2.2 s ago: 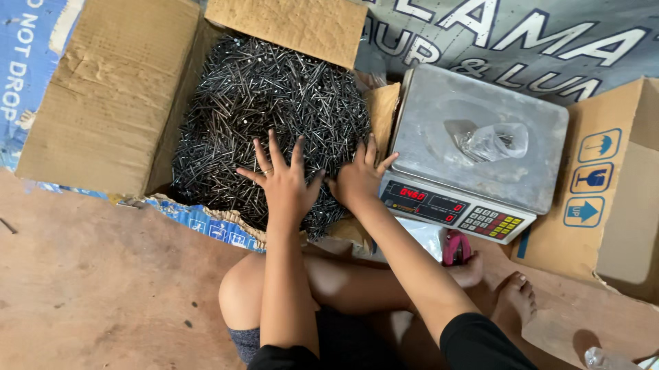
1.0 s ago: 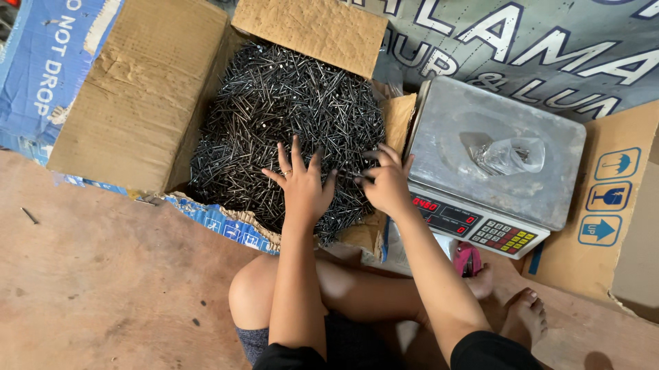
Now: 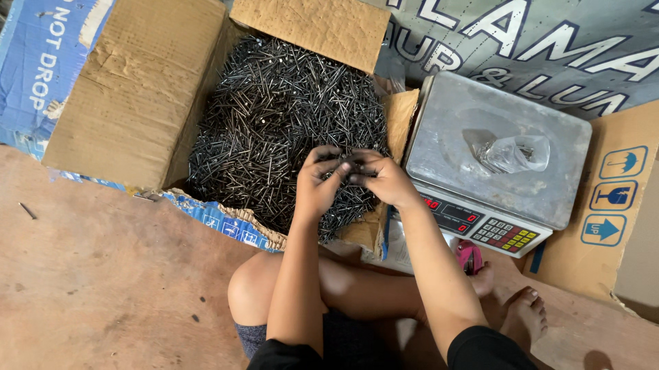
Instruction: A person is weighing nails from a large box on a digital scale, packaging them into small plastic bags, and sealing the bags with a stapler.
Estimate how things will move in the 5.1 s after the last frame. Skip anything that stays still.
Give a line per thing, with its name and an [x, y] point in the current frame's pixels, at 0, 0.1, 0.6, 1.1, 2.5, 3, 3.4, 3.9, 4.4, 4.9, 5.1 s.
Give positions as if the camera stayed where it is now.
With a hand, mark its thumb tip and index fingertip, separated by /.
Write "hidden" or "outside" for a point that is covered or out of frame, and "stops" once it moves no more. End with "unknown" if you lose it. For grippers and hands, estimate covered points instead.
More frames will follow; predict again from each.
small bunch of dark nails: [348, 164] [346, 161] [349, 157] [353, 163] [348, 173] [356, 159] [354, 158] [354, 157] [357, 157] [366, 164] [360, 174]
left hand: [350, 166]/[350, 166] [342, 162]/[343, 161] [352, 160]/[354, 161] [356, 164]/[359, 165] [330, 156]/[327, 156] [349, 161]/[345, 159] [350, 163]/[349, 166] [348, 161]/[346, 161] [353, 162]/[354, 154] [354, 175]/[369, 154] [353, 182]/[363, 169]
right hand: [347, 178]/[347, 172] [353, 174]/[354, 170] [353, 157]/[351, 154] [356, 155]/[347, 139] [365, 189]/[366, 190] [363, 168]/[366, 160] [359, 170]/[362, 166] [356, 168]/[360, 167] [357, 167]/[354, 163] [358, 184]/[359, 181] [348, 191]/[351, 188]

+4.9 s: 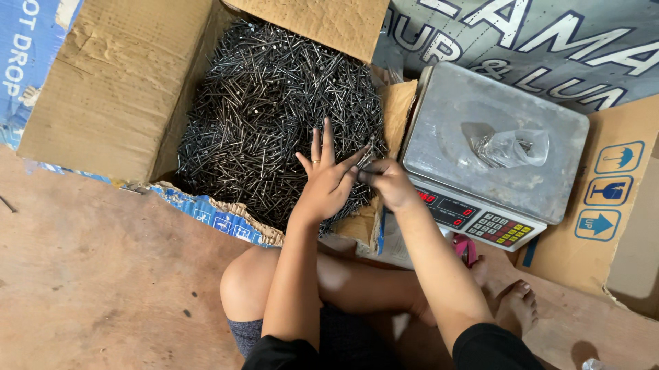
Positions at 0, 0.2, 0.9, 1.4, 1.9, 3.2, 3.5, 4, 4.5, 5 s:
small clear plastic bag of nails: [515, 149] [515, 149] [515, 149] [515, 149] [514, 152] [514, 153] [514, 153] [518, 152] [521, 153] [529, 153]
small bunch of dark nails: [366, 157] [359, 168] [354, 168] [559, 140] [528, 142] [527, 144] [525, 144] [528, 146] hidden hidden
left hand: [354, 169]/[370, 147] [353, 177]/[363, 163] [340, 173]/[346, 157] [407, 183]/[409, 160] [510, 148]/[526, 141] [507, 143]/[525, 133] [513, 143]/[530, 138] [512, 139]/[533, 129] [516, 144]/[523, 142] [518, 144]/[521, 142]
right hand: [356, 178]/[357, 174] [346, 185]/[349, 182] [351, 178]/[350, 174] [544, 141]/[555, 146] [534, 146]/[534, 148] [536, 148]/[537, 145] [532, 150]/[534, 142] [538, 140]/[544, 133] [548, 147]/[543, 144] [564, 153]/[569, 150]

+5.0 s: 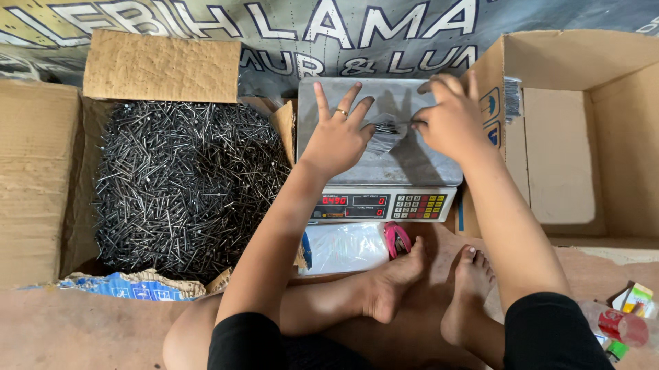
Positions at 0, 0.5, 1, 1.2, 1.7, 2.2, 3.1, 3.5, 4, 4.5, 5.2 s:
left hand: [367, 133]/[370, 130] [365, 128]/[367, 129] [356, 155]/[363, 134] [324, 201]/[326, 175] [307, 232]/[285, 197] [318, 228]/[298, 192] [377, 157]/[379, 122] [387, 164]/[379, 122] [335, 251]/[315, 218] [379, 200]/[362, 160] [379, 156]/[381, 121]
right hand: [416, 126]/[418, 122] [399, 131]/[405, 124] [453, 148]/[458, 139] [484, 164]/[487, 159] [465, 183]/[468, 181] [417, 136]/[420, 129] [385, 128]/[393, 124] [418, 131]/[422, 125] [404, 198]/[411, 197] [398, 133]/[404, 127] [388, 126]/[389, 124]

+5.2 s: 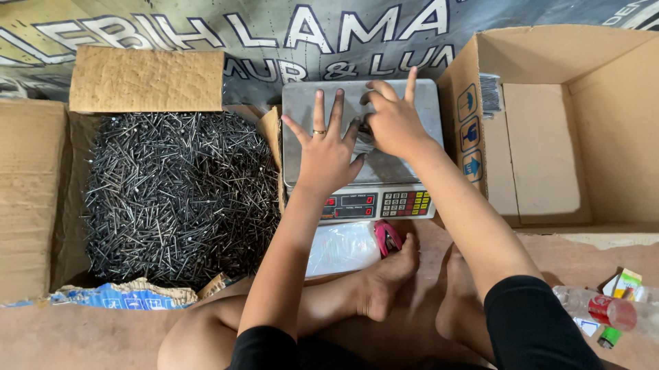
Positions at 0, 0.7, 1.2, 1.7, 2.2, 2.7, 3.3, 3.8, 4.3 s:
small clear plastic bag of nails: [364, 140] [360, 135] [361, 134] [361, 134] [361, 134] [361, 134] [364, 139] [360, 184] [361, 225]
pinch of a few dark nails: hidden [364, 122] [397, 116] [344, 214] [233, 205] hidden hidden hidden hidden
left hand: [360, 155]/[358, 121] [357, 154]/[353, 120] [355, 165]/[338, 128] [333, 233]/[328, 228] [225, 228]/[217, 212] [274, 212]/[261, 194] [345, 134]/[343, 129] [337, 188]/[333, 187] [340, 239]/[335, 235]
right hand: [367, 126]/[369, 124] [364, 120]/[368, 118] [389, 123]/[395, 118] [346, 214]/[347, 208] [230, 205]/[235, 201] [282, 204]/[283, 190] [389, 130]/[391, 127] [387, 178]/[391, 179] [390, 223]/[392, 222]

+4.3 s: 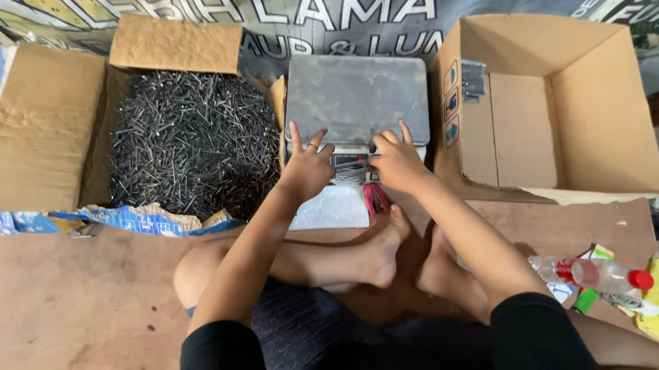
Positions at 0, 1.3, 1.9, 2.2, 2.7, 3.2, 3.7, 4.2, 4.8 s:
small clear plastic bag of nails: [350, 171] [341, 197] [344, 195] [341, 195] [343, 193] [345, 194] [346, 198] [344, 192] [340, 190]
left hand: [330, 175]/[326, 172] [332, 196]/[324, 199] [333, 188]/[316, 190] [336, 197]/[326, 202] [321, 185]/[318, 188] [322, 195]/[324, 191] [330, 202]/[333, 188] [330, 181]/[327, 181] [335, 192]/[321, 192]
right hand: [375, 166]/[376, 165] [348, 197]/[360, 193] [357, 190]/[362, 185] [348, 195]/[355, 192] [363, 186]/[370, 184] [363, 185]/[365, 187] [360, 189]/[363, 190] [367, 183]/[372, 180] [344, 177]/[343, 173]

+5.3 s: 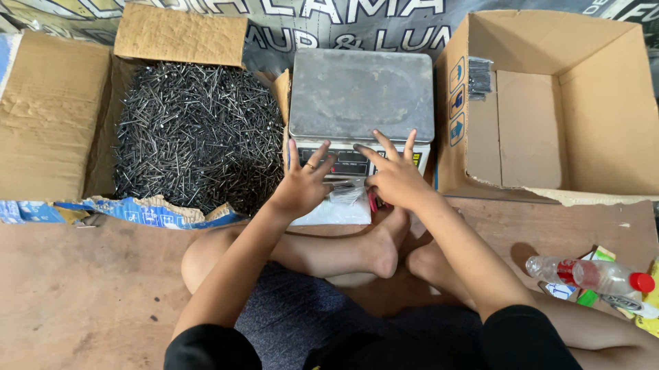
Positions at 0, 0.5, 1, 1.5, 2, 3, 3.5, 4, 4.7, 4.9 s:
left hand: [325, 192]/[323, 190] [328, 205]/[323, 162] [334, 188]/[332, 184] [326, 182]/[331, 183] [332, 191]/[333, 184] [323, 185]/[328, 181] stops
right hand: [370, 188]/[370, 186] [369, 199]/[373, 165] [353, 191]/[355, 185] [369, 185]/[362, 184] [356, 193]/[361, 187] [365, 185]/[357, 187] [353, 189]/[358, 188] [358, 183]/[357, 186] [358, 188]/[355, 182] [358, 189]/[355, 179]

